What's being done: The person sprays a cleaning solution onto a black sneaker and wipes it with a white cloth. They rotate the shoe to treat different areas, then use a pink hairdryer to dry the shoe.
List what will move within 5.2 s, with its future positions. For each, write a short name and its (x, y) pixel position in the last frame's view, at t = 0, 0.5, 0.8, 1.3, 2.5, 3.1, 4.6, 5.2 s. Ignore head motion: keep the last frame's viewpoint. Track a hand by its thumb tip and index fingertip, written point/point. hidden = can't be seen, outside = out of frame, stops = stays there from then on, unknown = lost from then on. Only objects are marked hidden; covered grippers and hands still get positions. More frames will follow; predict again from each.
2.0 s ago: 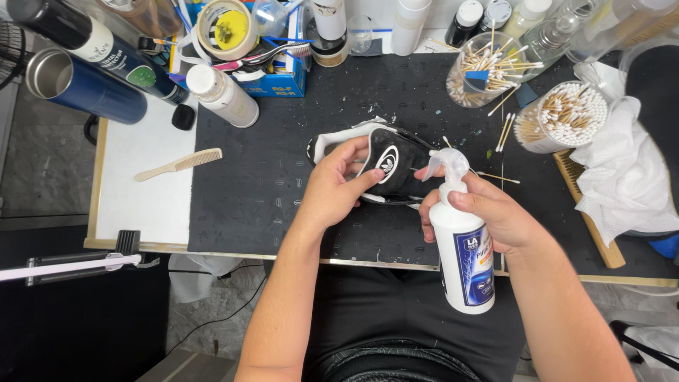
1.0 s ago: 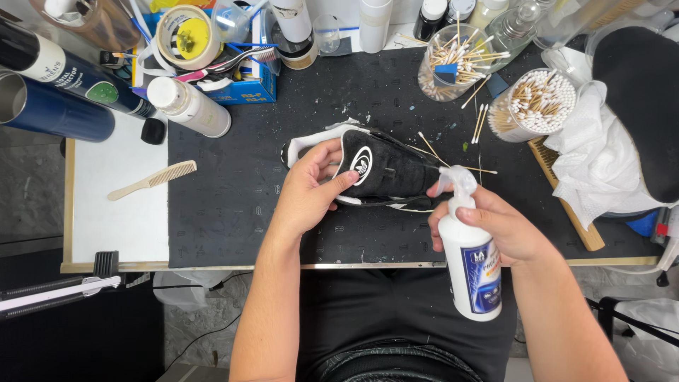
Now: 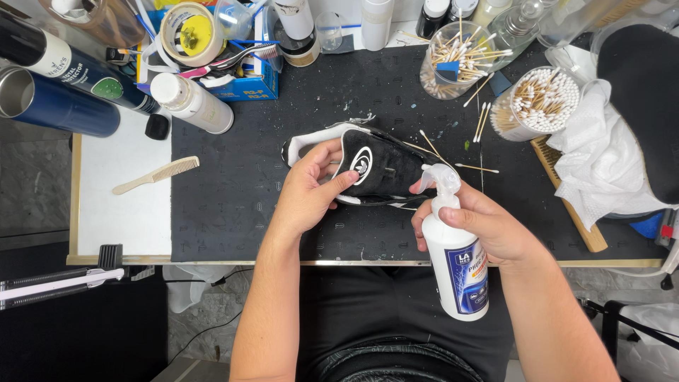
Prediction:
black sneaker with white stripes: (372, 167) (374, 166) (374, 166) (374, 167) (373, 166) (374, 163) (392, 162) (392, 163)
white spray bottle with blue label: (456, 250) (446, 258) (446, 263) (471, 266) (459, 260) (495, 254) (471, 253) (441, 257)
left hand: (358, 175)/(353, 142) (359, 175)/(353, 142) (359, 172)/(353, 143) (359, 172)/(353, 143) (357, 170)/(346, 141) (357, 168)/(347, 139) (390, 213)/(376, 143) (392, 219)/(380, 141)
right hand: (444, 212)/(417, 189) (435, 223)/(407, 198) (436, 232)/(407, 208) (465, 232)/(434, 207) (427, 224)/(419, 208) (457, 212)/(460, 201) (425, 215)/(432, 207) (397, 223)/(401, 213)

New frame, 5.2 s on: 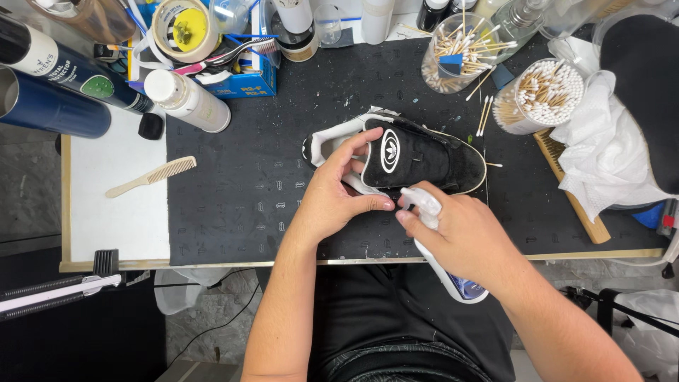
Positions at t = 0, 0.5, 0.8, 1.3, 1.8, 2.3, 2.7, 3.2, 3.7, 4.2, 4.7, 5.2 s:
black sneaker with white stripes: (395, 155) (395, 153) (385, 158) (358, 153) (356, 132) (352, 132) (357, 131) (360, 132) (328, 156) (331, 159) (331, 159) (333, 166)
white spray bottle with blue label: (446, 249) (487, 248) (518, 236) (557, 194) (561, 197) (557, 191) (547, 192) (541, 190) (492, 231) (459, 246) (456, 232) (458, 232)
left hand: (395, 212)/(382, 132) (396, 207)/(379, 129) (371, 202)/(358, 115) (350, 182)/(314, 153) (391, 175)/(375, 135) (406, 99)/(402, 88) (404, 113)/(395, 111) (401, 159)/(384, 141) (329, 129)/(324, 125) (333, 134)/(330, 130) (334, 132)/(330, 131) (330, 154)/(328, 148)
right hand: (401, 217)/(404, 206) (451, 211)/(453, 202) (497, 193)/(500, 180) (546, 184)/(598, 151) (546, 223)/(603, 147) (535, 209)/(598, 132) (517, 228)/(583, 136) (507, 216)/(576, 129) (498, 214)/(478, 151) (467, 222)/(429, 177) (469, 203)/(425, 163) (474, 204)/(424, 162)

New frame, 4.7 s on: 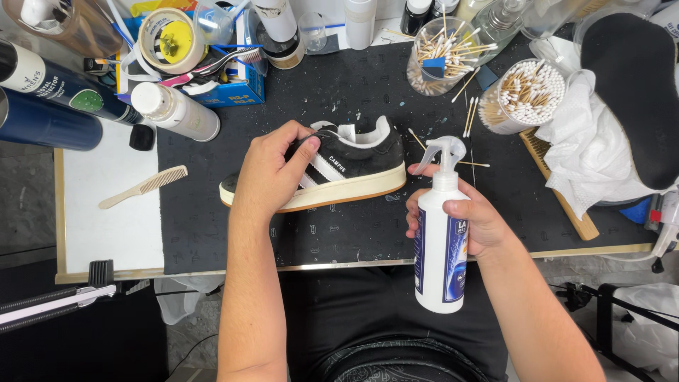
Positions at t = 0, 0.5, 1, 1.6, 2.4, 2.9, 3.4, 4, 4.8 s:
black sneaker with white stripes: (316, 167) (317, 174) (318, 173) (318, 174) (322, 170) (332, 162) (332, 162) (331, 141) (334, 141)
white spray bottle with blue label: (441, 236) (443, 236) (450, 238) (439, 232) (442, 242) (442, 238) (444, 233) (444, 221) (426, 219)
left hand: (318, 140)/(314, 139) (313, 161)/(312, 156) (332, 195)/(321, 194) (331, 195)/(323, 193) (331, 186)/(326, 183) (328, 142)/(327, 130) (340, 147)/(344, 131) (363, 165)/(334, 107) (366, 183)/(336, 92)
right hand: (452, 207)/(411, 168) (457, 208)/(410, 167) (462, 219)/(413, 169) (447, 208)/(409, 166) (438, 228)/(416, 177) (434, 225)/(417, 173) (438, 226)/(421, 165) (437, 203)/(421, 152) (417, 205)/(404, 151)

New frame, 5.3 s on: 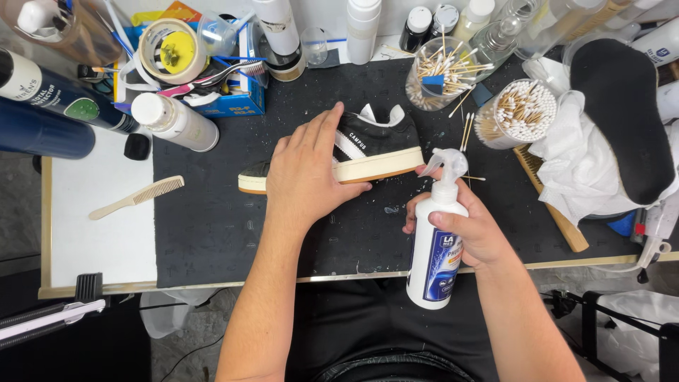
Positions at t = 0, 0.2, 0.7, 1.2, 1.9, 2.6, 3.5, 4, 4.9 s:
black sneaker with white stripes: (334, 153) (336, 149) (337, 149) (334, 149) (332, 151) (327, 151) (325, 152) (324, 161) (339, 169)
white spray bottle with blue label: (438, 237) (431, 236) (447, 232) (419, 238) (420, 242) (395, 232) (411, 230) (397, 233) (411, 259)
left hand: (365, 190)/(337, 100) (367, 189)/(338, 100) (367, 189)/(336, 98) (366, 194)/(334, 98) (364, 193)/(332, 98) (360, 196)/(328, 94) (357, 196)/(328, 98) (348, 197)/(308, 127) (339, 218)/(313, 187)
right hand: (434, 219)/(419, 171) (427, 217)/(415, 171) (452, 203)/(429, 162) (410, 223)/(396, 173) (408, 227)/(400, 179) (373, 216)/(367, 172) (396, 210)/(386, 167) (380, 222)/(368, 166) (405, 242)/(390, 196)

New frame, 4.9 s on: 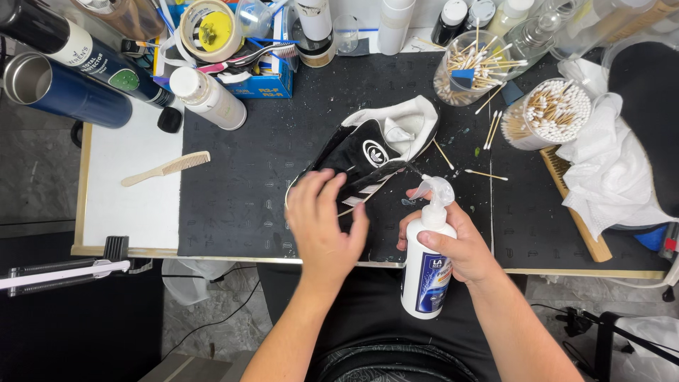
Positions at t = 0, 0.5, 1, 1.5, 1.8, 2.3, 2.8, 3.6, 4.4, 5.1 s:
black sneaker with white stripes: (364, 159) (376, 157) (384, 145) (387, 130) (386, 131) stops
white spray bottle with blue label: (429, 255) (431, 254) (481, 228) (434, 240) (432, 224) (415, 237) (398, 249) (389, 264) (398, 277) (404, 277)
left hand: (360, 208)/(337, 175) (366, 227)/(322, 177) (372, 216)/(329, 163) (380, 208)/(334, 155) (378, 209)/(332, 156) (377, 207)/(331, 155) (377, 208)/(330, 155) stops
right hand: (424, 237)/(412, 192) (420, 232)/(408, 194) (475, 205)/(471, 163) (430, 203)/(424, 170) (430, 184)/(426, 154) (413, 197)/(407, 169) (395, 213)/(393, 181) (381, 232)/(379, 201) (384, 244)/(380, 216) (391, 239)/(387, 214)

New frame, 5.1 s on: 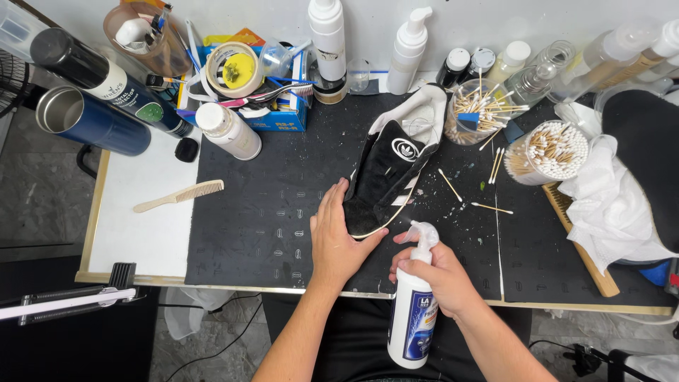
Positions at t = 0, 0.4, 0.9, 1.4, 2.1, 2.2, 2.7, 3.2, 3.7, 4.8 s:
white spray bottle with blue label: (416, 301) (419, 294) (423, 286) (427, 279) (432, 257) (434, 258) (441, 241) (434, 259) (436, 259) (437, 272)
right hand: (402, 263)/(398, 240) (408, 255)/(403, 230) (414, 243)/(408, 219) (423, 232)/(415, 208) (431, 214)/(420, 194) (431, 211)/(421, 194) (442, 199)/(432, 175) (431, 210)/(420, 189) (423, 215)/(414, 191) (406, 252)/(397, 221)

